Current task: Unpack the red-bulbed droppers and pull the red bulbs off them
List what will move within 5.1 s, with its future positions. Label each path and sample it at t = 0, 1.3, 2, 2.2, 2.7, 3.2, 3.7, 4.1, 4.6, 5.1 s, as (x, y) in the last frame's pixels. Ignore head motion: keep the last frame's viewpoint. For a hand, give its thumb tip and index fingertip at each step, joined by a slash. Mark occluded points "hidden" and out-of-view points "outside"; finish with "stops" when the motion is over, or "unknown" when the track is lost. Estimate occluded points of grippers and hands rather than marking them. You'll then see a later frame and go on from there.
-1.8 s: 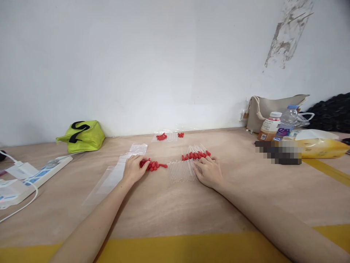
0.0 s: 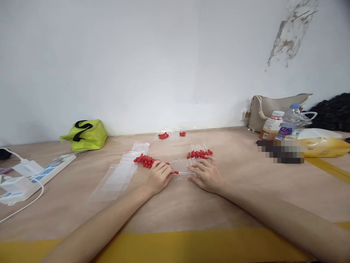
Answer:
red rubber bulb: (175, 172) (143, 152) (137, 156) hidden hidden hidden hidden hidden hidden hidden
clear dropper tube: (186, 173) (203, 158) (196, 166) hidden hidden hidden hidden hidden hidden hidden
red rubber bulb: (189, 156) (189, 156) (189, 156) (189, 156) (189, 156) (181, 162) (173, 168) (177, 173) (178, 174) (178, 178)
clear dropper tube: hidden hidden hidden hidden hidden (188, 147) (184, 165) (187, 172) (185, 175) (186, 179)
left hand: (174, 172)/(172, 175) (143, 155)/(146, 151) (134, 153)/(136, 155) (132, 152)/(134, 153) (184, 157)/(181, 158) (186, 152)/(182, 157) (170, 170)/(171, 170) (173, 175)/(175, 172) (177, 175)/(179, 175) (173, 176)/(175, 179)
right hand: (190, 176)/(187, 168) (206, 159)/(202, 157) (195, 169)/(196, 163) (196, 166)/(198, 162) (210, 156)/(209, 160) (210, 156)/(210, 162) (192, 170)/(190, 159) (189, 174)/(186, 169) (188, 175)/(187, 175) (190, 178)/(189, 179)

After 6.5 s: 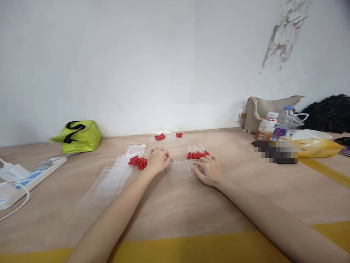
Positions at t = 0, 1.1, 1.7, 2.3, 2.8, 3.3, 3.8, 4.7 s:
red rubber bulb: hidden (171, 154) (171, 172) (174, 176) (173, 181) (165, 177) (144, 156) hidden
clear dropper tube: hidden (178, 148) (182, 168) (182, 176) (183, 181) (192, 170) (186, 163) hidden
left hand: (171, 157)/(168, 159) (169, 157)/(168, 159) (166, 174)/(168, 173) (174, 178)/(175, 176) (174, 181)/(169, 183) (167, 178)/(168, 180) (143, 159)/(144, 153) (158, 164)/(157, 164)
right hand: (195, 166)/(193, 164) (205, 165)/(204, 169) (194, 167)/(192, 159) (186, 176)/(185, 177) (189, 179)/(188, 181) (195, 171)/(193, 172) (189, 164)/(187, 164) (201, 154)/(202, 155)

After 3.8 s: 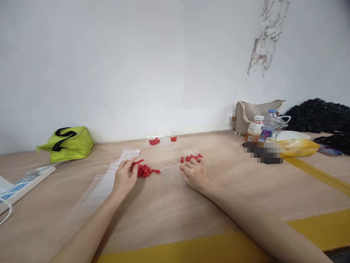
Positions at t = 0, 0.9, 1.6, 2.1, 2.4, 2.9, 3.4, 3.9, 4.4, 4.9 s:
red rubber bulb: hidden hidden (161, 166) (161, 166) (161, 166) (161, 166) (161, 166) (161, 166) (161, 165) (155, 157)
red rubber bulb: hidden (199, 159) (197, 157) (180, 173) (169, 177) (168, 186) (154, 177) (146, 161) hidden hidden
clear dropper tube: hidden hidden (193, 152) (177, 155) (179, 174) (177, 184) (181, 174) (177, 168) hidden hidden
left hand: (137, 165)/(138, 158) (152, 169)/(151, 169) (153, 172)/(154, 170) (182, 163)/(185, 166) (170, 178)/(173, 173) (168, 188)/(169, 187) (155, 178)/(158, 179) (149, 163)/(150, 161) (161, 166)/(154, 168) (154, 159)/(151, 163)
right hand: (183, 168)/(181, 168) (194, 158)/(195, 158) (194, 154)/(196, 159) (181, 173)/(183, 173) (183, 176)/(181, 167) (182, 182)/(182, 184) (186, 175)/(185, 175) (179, 167)/(178, 169) (169, 180)/(176, 176) (193, 156)/(193, 159)

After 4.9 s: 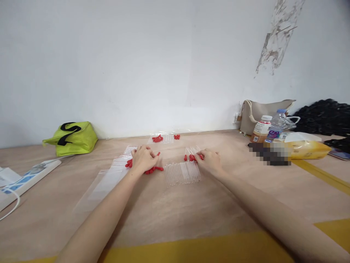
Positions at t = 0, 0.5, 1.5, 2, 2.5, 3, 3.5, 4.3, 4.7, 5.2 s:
red rubber bulb: (158, 154) (143, 159) hidden hidden hidden hidden hidden hidden hidden hidden
red rubber bulb: hidden (200, 158) (195, 155) (178, 174) (178, 175) (175, 182) (154, 162) (138, 159) (131, 160) hidden
clear dropper tube: hidden hidden (187, 151) (175, 161) (185, 175) (182, 181) (186, 162) (179, 168) hidden hidden
left hand: (157, 156)/(154, 160) (143, 158)/(138, 161) (152, 151)/(151, 153) (176, 173)/(182, 170) (178, 177)/(179, 173) (171, 181)/(173, 184) (153, 166)/(157, 160) (139, 160)/(138, 159) (138, 159)/(137, 160) (141, 181)/(132, 180)
right hand: (197, 155)/(196, 157) (196, 157)/(197, 158) (192, 153)/(192, 158) (184, 172)/(184, 171) (188, 176)/(185, 176) (187, 180)/(186, 181) (191, 165)/(187, 164) (172, 177)/(178, 175) (192, 155)/(193, 160) (199, 154)/(198, 158)

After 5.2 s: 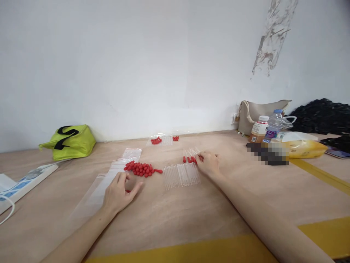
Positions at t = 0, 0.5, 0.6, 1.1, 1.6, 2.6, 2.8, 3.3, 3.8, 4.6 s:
red rubber bulb: hidden hidden hidden (196, 157) (197, 156) (182, 183) (188, 179) (201, 167) (197, 168) (200, 170)
clear dropper tube: hidden hidden hidden hidden (189, 152) (176, 184) (172, 181) (165, 168) (169, 174) hidden
left hand: (140, 184)/(131, 184) (133, 177)/(131, 177) (131, 165)/(129, 164) (138, 162)/(134, 163) (131, 158)/(129, 159) (172, 184)/(173, 185) (165, 181)/(167, 182) (160, 174)/(165, 169) (170, 180)/(173, 178) (171, 188)/(174, 179)
right hand: (198, 156)/(198, 159) (195, 156)/(198, 158) (193, 157)/(197, 159) (192, 157)/(197, 159) (196, 155)/(197, 158) (186, 183)/(184, 183) (193, 178)/(190, 179) (204, 168)/(203, 168) (200, 168)/(200, 170) (197, 158)/(197, 158)

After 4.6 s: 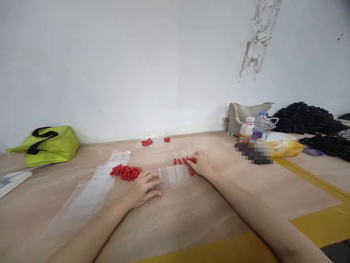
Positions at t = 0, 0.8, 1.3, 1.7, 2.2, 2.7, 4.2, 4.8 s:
red rubber bulb: (193, 160) (172, 180) (170, 188) (170, 192) (184, 178) (195, 167) (194, 170) hidden
clear dropper tube: hidden (163, 180) (163, 189) (163, 192) (155, 183) (152, 173) hidden hidden
red-bulbed dropper: hidden hidden hidden hidden (193, 157) (193, 157) (194, 157) (169, 185)
left hand: (161, 193)/(164, 183) (159, 185)/(165, 178) (161, 190)/(163, 188) (159, 193)/(162, 193) (150, 187)/(154, 186) (148, 176)/(155, 170) (148, 180)/(151, 178) (160, 191)/(164, 184)
right hand: (188, 160)/(189, 160) (178, 180)/(175, 178) (171, 188)/(170, 186) (175, 190)/(174, 192) (184, 179)/(182, 180) (196, 169)/(198, 169) (194, 157)/(195, 161) (176, 184)/(176, 185)

